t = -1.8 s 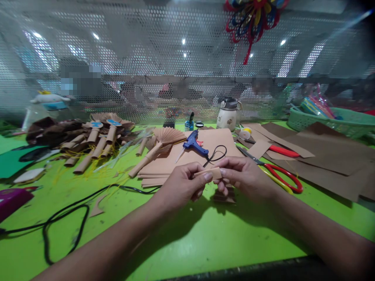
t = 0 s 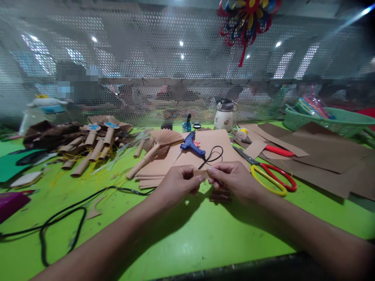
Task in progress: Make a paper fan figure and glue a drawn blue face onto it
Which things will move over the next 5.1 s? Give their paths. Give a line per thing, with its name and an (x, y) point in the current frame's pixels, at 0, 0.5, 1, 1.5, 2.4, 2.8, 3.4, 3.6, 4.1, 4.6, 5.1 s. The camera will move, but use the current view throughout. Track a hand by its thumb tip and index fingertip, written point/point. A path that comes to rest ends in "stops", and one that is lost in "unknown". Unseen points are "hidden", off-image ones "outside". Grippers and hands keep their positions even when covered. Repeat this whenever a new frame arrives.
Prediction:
small tan paper piece: (203, 174) (204, 175) (204, 176) (202, 172) (204, 181) (199, 182) (204, 177) (202, 177) (199, 172) (189, 166) (185, 160)
scissors with red and yellow handles: (264, 170) (264, 170) (264, 170) (264, 170) (264, 170) (264, 170) (264, 170) (264, 170) (264, 170) (264, 170) (257, 167)
left hand: (209, 178)/(199, 187) (207, 172)/(198, 186) (206, 173)/(199, 186) (194, 158)/(195, 168) (208, 179)/(200, 188) (203, 174)/(192, 187) (207, 175)/(200, 185) (203, 171)/(198, 180) (206, 175)/(205, 180) (198, 166)/(194, 173) (193, 163)/(190, 168)
right hand: (207, 169)/(211, 182) (205, 171)/(212, 184) (208, 172)/(214, 184) (209, 167)/(214, 176) (207, 168)/(214, 183) (205, 178)/(209, 184) (208, 165)/(214, 181) (203, 178)/(210, 186) (206, 172)/(212, 183) (230, 143)/(232, 154) (271, 178)/(257, 161)

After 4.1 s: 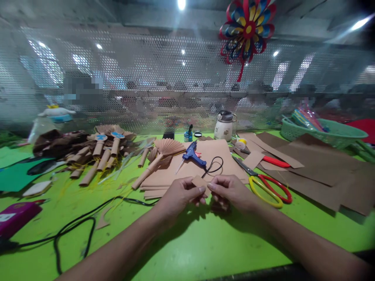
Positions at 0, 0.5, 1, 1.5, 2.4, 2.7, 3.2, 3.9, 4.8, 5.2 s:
small tan paper piece: (202, 185) (193, 178) (189, 173) (190, 171) (166, 156) (169, 157) (171, 159) stops
scissors with red and yellow handles: (261, 182) (261, 182) (257, 179) (257, 175) (211, 190) (197, 192) (193, 194) (197, 194) stops
left hand: (209, 188)/(207, 193) (201, 179)/(197, 185) (196, 176)/(194, 180) (196, 174)/(192, 176) (172, 154)/(171, 155) (174, 156)/(172, 156) (178, 159)/(174, 161) (179, 160)/(174, 164) (179, 161)/(176, 161) (178, 159)/(176, 160)
right hand: (208, 186)/(214, 195) (231, 157)/(233, 166) (269, 189)/(256, 172) (257, 175)/(258, 173) (198, 190)/(201, 185) (189, 190)/(189, 186) (192, 196)/(188, 188) (194, 196)/(191, 189) (194, 196)/(192, 190) (194, 197)/(192, 193)

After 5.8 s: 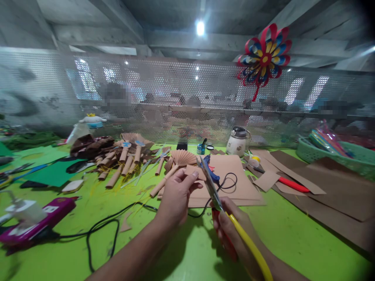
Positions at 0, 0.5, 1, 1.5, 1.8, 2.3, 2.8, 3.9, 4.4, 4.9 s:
left hand: (200, 173)/(197, 177) (199, 171)/(196, 176) (194, 168)/(190, 175) (205, 173)/(199, 182) stops
right hand: (216, 211)/(212, 212) (217, 209)/(212, 211) (217, 209)/(213, 214) (222, 205)/(211, 204) (218, 209)/(210, 204) (218, 209)/(210, 203) (215, 209)/(210, 204) (218, 209)/(211, 206) (218, 209)/(211, 207) (218, 208)/(210, 209)

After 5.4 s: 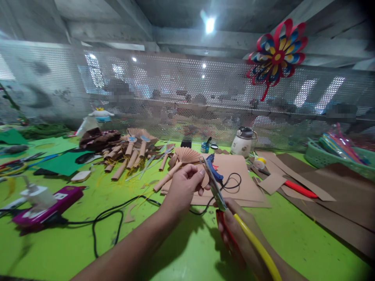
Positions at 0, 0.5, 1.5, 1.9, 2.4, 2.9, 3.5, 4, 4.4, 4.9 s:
small tan paper piece: (203, 176) (205, 181) (203, 180) (203, 182) (201, 180) (200, 178) (199, 179) (198, 177) (202, 184) (216, 203)
scissors with red and yellow handles: (228, 213) (229, 212) (232, 211) (232, 211) (237, 212) (238, 213) (240, 214) (241, 211) (240, 193) (271, 198)
left hand: (209, 171)/(203, 178) (212, 174)/(206, 181) (210, 172)/(204, 179) (213, 176)/(204, 181) (213, 177)/(203, 182) (211, 179)/(202, 184) (210, 181)/(203, 183) (208, 179)/(199, 182) (212, 183)/(207, 186) (228, 199)/(219, 202)

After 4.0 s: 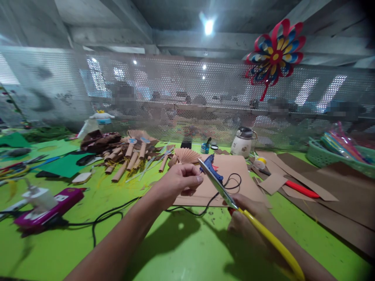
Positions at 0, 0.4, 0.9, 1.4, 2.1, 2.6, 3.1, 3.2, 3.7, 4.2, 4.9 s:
small tan paper piece: (197, 178) (201, 185) (215, 204) (213, 198) (210, 191) (222, 200) (221, 196) stops
scissors with red and yellow handles: (240, 212) (239, 193) (271, 197) (283, 206) (294, 213) stops
left hand: (207, 180)/(198, 183) (211, 183)/(206, 187) (226, 200)/(218, 202) (221, 193)/(213, 193) (214, 183)/(210, 190) (228, 195)/(226, 203) (226, 202)/(225, 185) (225, 200)/(224, 186) (222, 192)/(223, 189) (223, 197)/(217, 200) (222, 196)/(220, 201)
right hand: (229, 212)/(225, 210) (236, 190)/(234, 184) (270, 198)/(270, 188) (281, 206)/(284, 204) (220, 192)/(216, 198) (221, 198)/(227, 212) (224, 193)/(228, 200) (227, 190)/(222, 186) (228, 194)/(225, 196) (224, 194)/(226, 201) (225, 194)/(232, 203)

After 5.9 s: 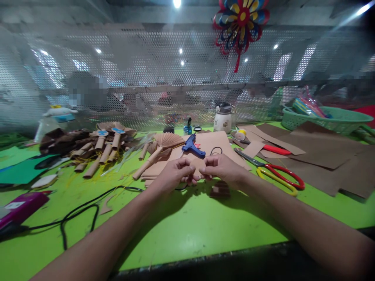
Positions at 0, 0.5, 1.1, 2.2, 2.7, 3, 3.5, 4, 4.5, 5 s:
small tan paper piece: (196, 168) (179, 155) (203, 184) (208, 187) (210, 198) stops
dark brown triangular paper scrap: (220, 189) (220, 189) (220, 189) (220, 189) (232, 211) hidden hidden hidden hidden hidden
left hand: (198, 169)/(195, 172) (180, 155)/(178, 148) (202, 178)/(200, 170) (206, 198)/(204, 198) (201, 205)/(208, 208) (204, 209)/(207, 210) (220, 232)/(211, 215) (222, 234)/(214, 220) (219, 232)/(213, 220) (211, 210)/(209, 216)
right hand: (200, 172)/(205, 174) (210, 148)/(213, 156) (217, 146)/(218, 143) (224, 190)/(221, 190) (237, 205)/(226, 212) unknown

